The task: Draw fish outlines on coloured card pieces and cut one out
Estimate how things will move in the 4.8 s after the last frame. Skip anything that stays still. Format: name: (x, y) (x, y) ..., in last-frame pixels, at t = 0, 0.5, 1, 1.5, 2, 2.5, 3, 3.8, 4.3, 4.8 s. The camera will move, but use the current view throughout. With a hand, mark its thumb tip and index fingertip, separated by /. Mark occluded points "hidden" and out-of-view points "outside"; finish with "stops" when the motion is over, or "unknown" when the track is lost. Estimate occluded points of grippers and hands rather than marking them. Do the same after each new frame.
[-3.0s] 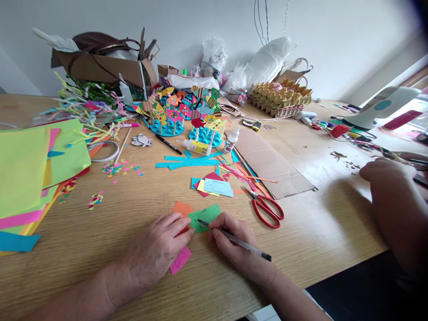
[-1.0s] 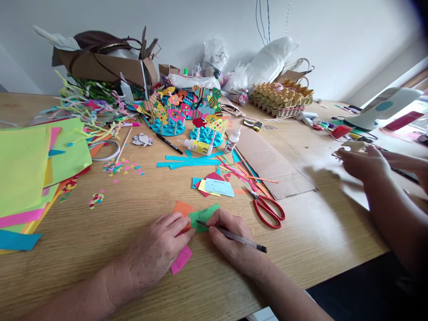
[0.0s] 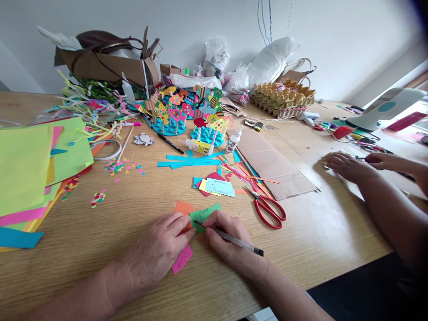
clear ballpoint pen with black ends: (229, 237) (228, 237) (228, 238) (227, 237) (228, 238) (229, 238) (243, 223) (229, 215) (246, 194) (239, 182)
small green card piece: (205, 217) (205, 217) (205, 217) (205, 217) (205, 217) (205, 217) (207, 218) (207, 218) (220, 196) (221, 191)
left hand: (185, 235)/(193, 236) (184, 236)/(191, 238) (184, 237)/(191, 238) (183, 236)/(193, 236) (182, 236)/(193, 236) (184, 237)/(193, 236) (186, 234)/(195, 235) (194, 220)/(196, 219) (207, 196)/(214, 193) (168, 224)/(184, 215)
right hand: (210, 229)/(208, 233) (210, 230)/(208, 233) (211, 230)/(208, 234) (211, 231)/(208, 233) (211, 230)/(208, 234) (212, 230)/(209, 233) (224, 215)/(219, 215) (224, 222)/(214, 210) (234, 195)/(233, 185) (228, 181)/(226, 175)

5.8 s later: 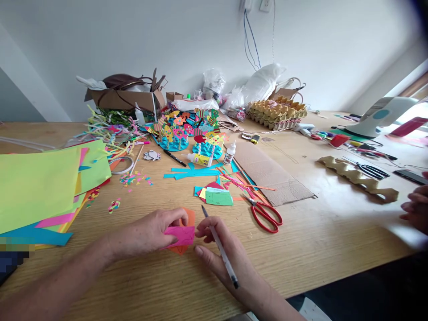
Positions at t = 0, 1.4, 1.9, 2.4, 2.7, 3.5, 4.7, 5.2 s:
clear ballpoint pen with black ends: (220, 247) (236, 245) (232, 247) (231, 246) (231, 246) (234, 246) (236, 229) (236, 234)
small pink card piece: (179, 235) (208, 223) stops
left hand: (175, 238)/(183, 234) (191, 239)/(205, 235) stops
right hand: (197, 247)/(199, 234) (221, 233)/(215, 232) (218, 235)/(212, 236) (217, 234)/(211, 235) (217, 234)/(211, 235) (221, 233)/(215, 234) (221, 222)/(215, 223) (218, 225)/(216, 228)

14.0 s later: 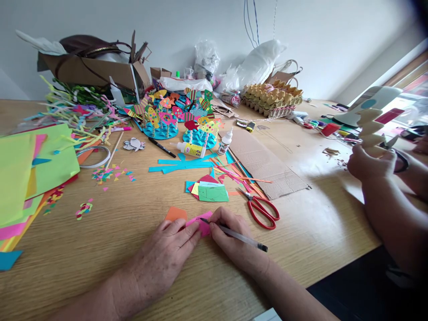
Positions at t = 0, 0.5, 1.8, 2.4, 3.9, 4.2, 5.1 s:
clear ballpoint pen with black ends: (234, 234) (235, 234) (236, 233) (237, 233) (243, 252) (242, 253) (246, 253)
left hand: (185, 243)/(205, 230) (184, 244)/(206, 232) (183, 245)/(204, 233) (184, 244)/(203, 232) (182, 239)/(198, 242) stops
right hand: (213, 224)/(215, 230) (214, 225)/(216, 231) (216, 225)/(217, 229) (218, 224)/(218, 229) (220, 243)/(217, 247) (220, 244)/(218, 248) (224, 242)/(221, 247)

